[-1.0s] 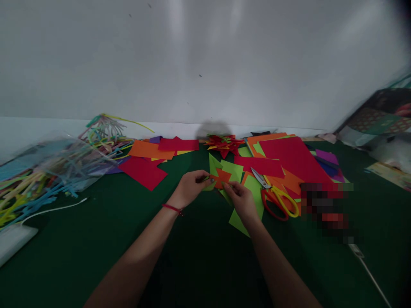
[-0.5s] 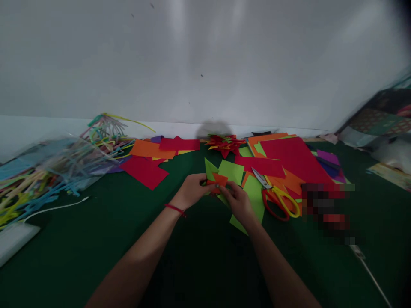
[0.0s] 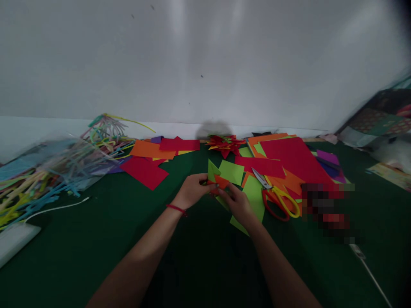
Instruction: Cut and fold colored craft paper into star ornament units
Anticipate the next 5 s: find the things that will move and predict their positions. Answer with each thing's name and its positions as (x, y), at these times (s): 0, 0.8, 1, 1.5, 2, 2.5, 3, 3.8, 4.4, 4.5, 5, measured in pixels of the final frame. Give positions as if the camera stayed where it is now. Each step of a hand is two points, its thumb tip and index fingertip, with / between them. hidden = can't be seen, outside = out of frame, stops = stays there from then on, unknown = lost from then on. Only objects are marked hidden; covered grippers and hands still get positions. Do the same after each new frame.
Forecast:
left hand: (217, 186)/(220, 182) (216, 181)/(212, 188) (216, 181)/(214, 186) (217, 185)/(217, 182) (216, 182)/(218, 180) (216, 186)/(216, 183) (216, 186)/(215, 186) (218, 188)/(217, 185) (217, 185)/(217, 183) (218, 185)/(216, 182) (218, 184)/(215, 174)

